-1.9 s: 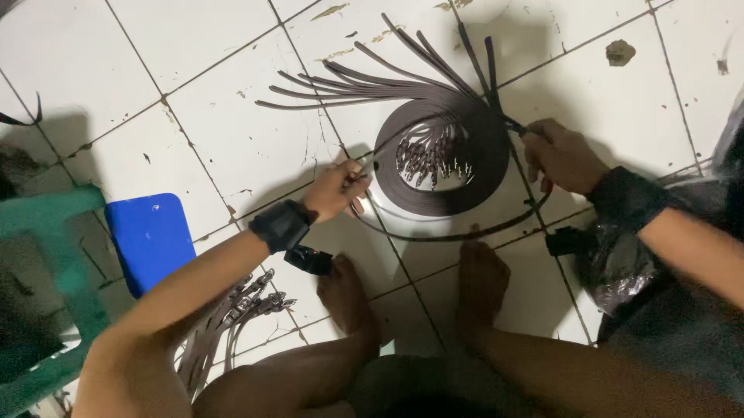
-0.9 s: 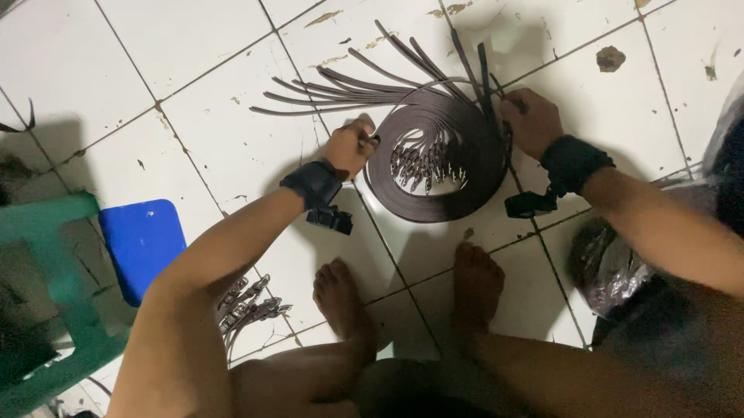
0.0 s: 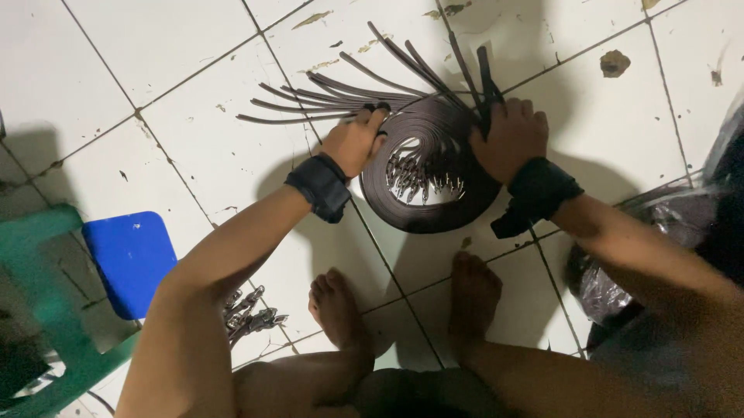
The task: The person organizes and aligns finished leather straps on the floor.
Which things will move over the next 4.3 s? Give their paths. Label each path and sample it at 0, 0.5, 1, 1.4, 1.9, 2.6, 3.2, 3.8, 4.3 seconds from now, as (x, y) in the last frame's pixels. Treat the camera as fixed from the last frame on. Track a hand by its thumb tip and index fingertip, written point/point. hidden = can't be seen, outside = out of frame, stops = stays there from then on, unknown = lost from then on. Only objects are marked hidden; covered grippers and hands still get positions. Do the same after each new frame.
coil of brown leather straps: (429, 165) (432, 158) (436, 159) (435, 164) (442, 171) (440, 164) (447, 173) (440, 173) (436, 172)
single buckled leather belt loop: (429, 160) (432, 154) (435, 154) (436, 165) (449, 172) (461, 181) (638, 68) (619, 60) (619, 60)
left hand: (381, 138)/(383, 113) (387, 129)/(386, 111) (415, 178)/(418, 143) (413, 180)/(397, 166) (434, 177)/(409, 147) (366, 173)/(356, 161) (453, 181)/(420, 145) (463, 181)/(420, 148) (459, 184)/(419, 150)
right hand: (475, 132)/(499, 114) (467, 112)/(479, 98) (466, 115)/(473, 95) (490, 155)/(497, 130) (488, 135)/(493, 121) (517, 143)/(521, 134) (663, 86)/(680, 68) (500, 128)/(517, 108) (466, 116)/(471, 100)

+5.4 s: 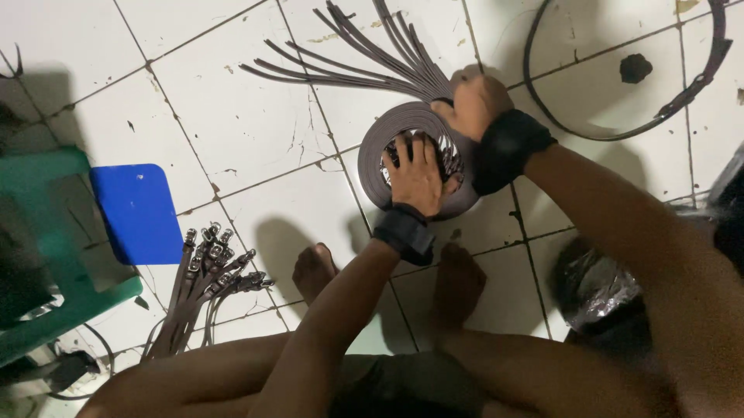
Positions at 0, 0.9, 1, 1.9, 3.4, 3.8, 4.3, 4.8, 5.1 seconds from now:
coil of brown leather straps: (418, 156) (418, 160) (419, 165) (418, 148) (418, 132) (426, 132) (427, 132) (420, 141) (425, 145)
single buckled leather belt loop: (622, 56) (622, 56) (622, 56) (622, 56) (622, 56) (623, 14) (512, 27) (454, 40) (462, 50)
left hand: (456, 180)/(423, 137) (449, 192)/(431, 145) (448, 189)/(433, 146) (428, 193)/(436, 145) (462, 9)/outside (495, 1)/outside (381, 131)/(406, 116) (420, 113)/(461, 49) (429, 122)/(470, 61)
right hand: (436, 103)/(466, 102) (434, 101)/(442, 84) (434, 107)/(436, 85) (444, 129)/(456, 66) (439, 126)/(463, 53) (443, 126)/(463, 56) (443, 124)/(461, 51) (428, 123)/(462, 54) (433, 114)/(491, 39)

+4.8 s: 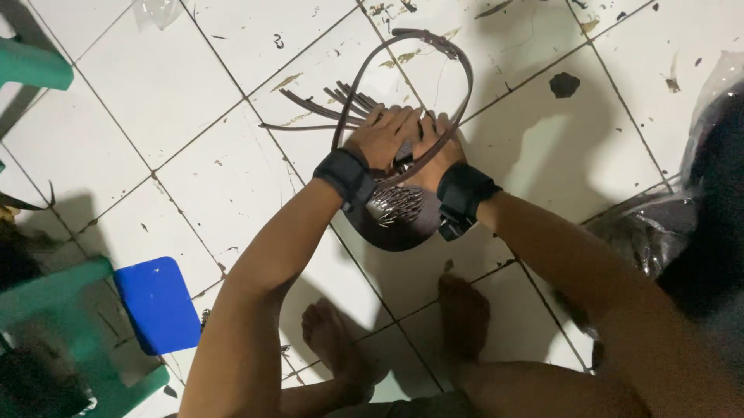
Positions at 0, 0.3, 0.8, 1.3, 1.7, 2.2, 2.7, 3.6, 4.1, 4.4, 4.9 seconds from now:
coil of brown leather straps: (395, 194) (400, 198) (399, 196) (406, 196) (409, 194) (412, 192) (414, 188) (413, 194) (412, 195) (409, 193) (406, 187)
single buckled leather belt loop: (403, 109) (410, 117) (416, 114) (421, 113) (420, 143) (413, 176) (411, 173) (400, 179) stops
left hand: (393, 168)/(417, 110) (402, 175)/(427, 119) (405, 175)/(443, 134) (405, 175)/(440, 131) (408, 177)/(437, 129) (410, 172)/(436, 124) (410, 167)/(435, 124) (413, 171)/(426, 120) (412, 171)/(417, 122) (411, 174)/(419, 123) (348, 144)/(354, 118)
right hand: (400, 177)/(417, 116) (401, 170)/(437, 102) (424, 165)/(451, 97) (470, 195)/(488, 170) (448, 249)/(446, 234) (421, 283)/(402, 265) (408, 256)/(397, 247) (423, 163)/(434, 109) (414, 174)/(436, 111) (420, 174)/(435, 114) (423, 172)/(434, 115)

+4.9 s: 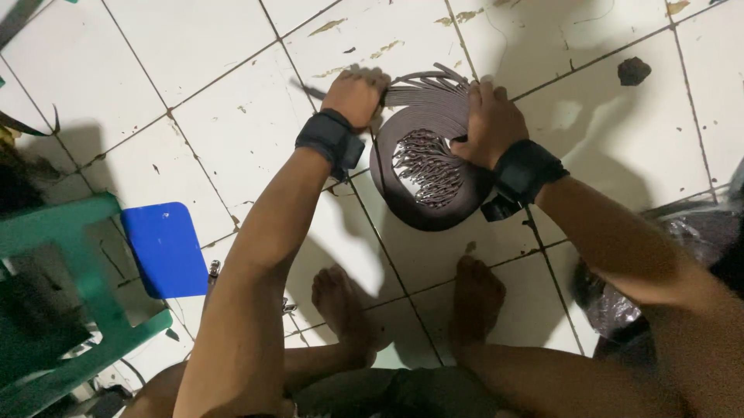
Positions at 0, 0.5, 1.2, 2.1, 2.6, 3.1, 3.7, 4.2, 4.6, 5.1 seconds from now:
left hand: (375, 107)/(385, 79) (376, 92)/(382, 82) (389, 98)/(397, 82) (358, 115)/(363, 100) (357, 141)/(360, 118) (356, 146)/(349, 127) (356, 158)/(356, 131) (353, 167)/(352, 154) (368, 178)/(354, 154) (368, 184)/(359, 156)

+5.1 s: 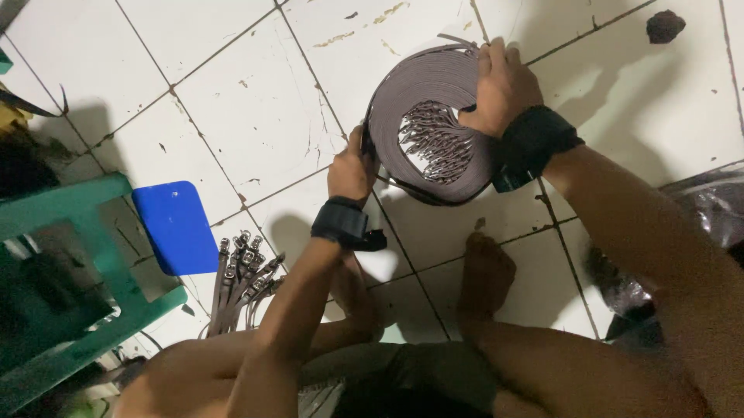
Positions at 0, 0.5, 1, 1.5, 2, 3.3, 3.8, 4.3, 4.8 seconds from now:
left hand: (371, 154)/(360, 124) (386, 183)/(356, 126) (393, 180)/(360, 132) (409, 196)/(366, 143) (428, 201)/(372, 147) (373, 164)/(360, 143) (389, 106)/(389, 95) (431, 20)/(423, 20) (437, 38)/(431, 36)
right hand: (466, 111)/(491, 48) (464, 108)/(487, 46) (465, 107)/(488, 48) (463, 106)/(487, 51) (470, 105)/(492, 48) (463, 103)/(489, 44) (466, 101)/(493, 32) (468, 110)/(493, 38) (478, 78)/(493, 44)

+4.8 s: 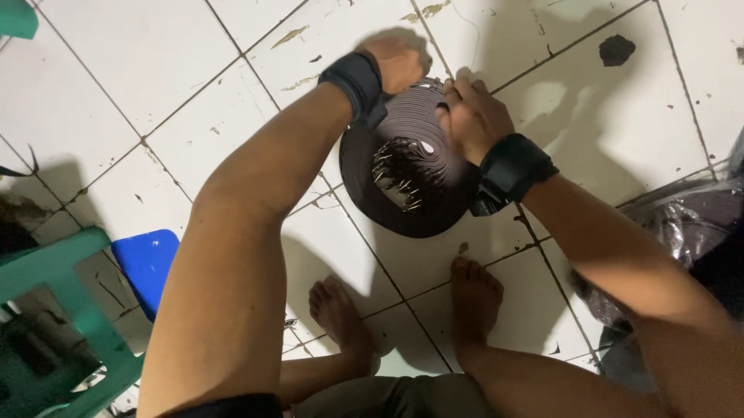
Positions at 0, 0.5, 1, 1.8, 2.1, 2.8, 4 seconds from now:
coil of brown leather straps: (409, 160) (408, 161) (411, 164) (406, 170) (405, 172) (402, 177) (370, 167)
single buckled leather belt loop: (409, 158) (408, 158) (411, 162) (406, 168) (405, 170) (402, 174) (369, 165)
left hand: (400, 78)/(395, 76) (401, 73)/(414, 66) (404, 77)/(420, 66) (400, 80)/(407, 70) (394, 90)/(395, 79) (337, 138)/(332, 107) (312, 190)/(319, 179)
right hand: (438, 118)/(449, 86) (452, 111)/(449, 94) (445, 91)/(454, 89) (434, 99)/(438, 92) (429, 97)/(437, 92) (452, 132)/(453, 107) (427, 135)/(420, 126)

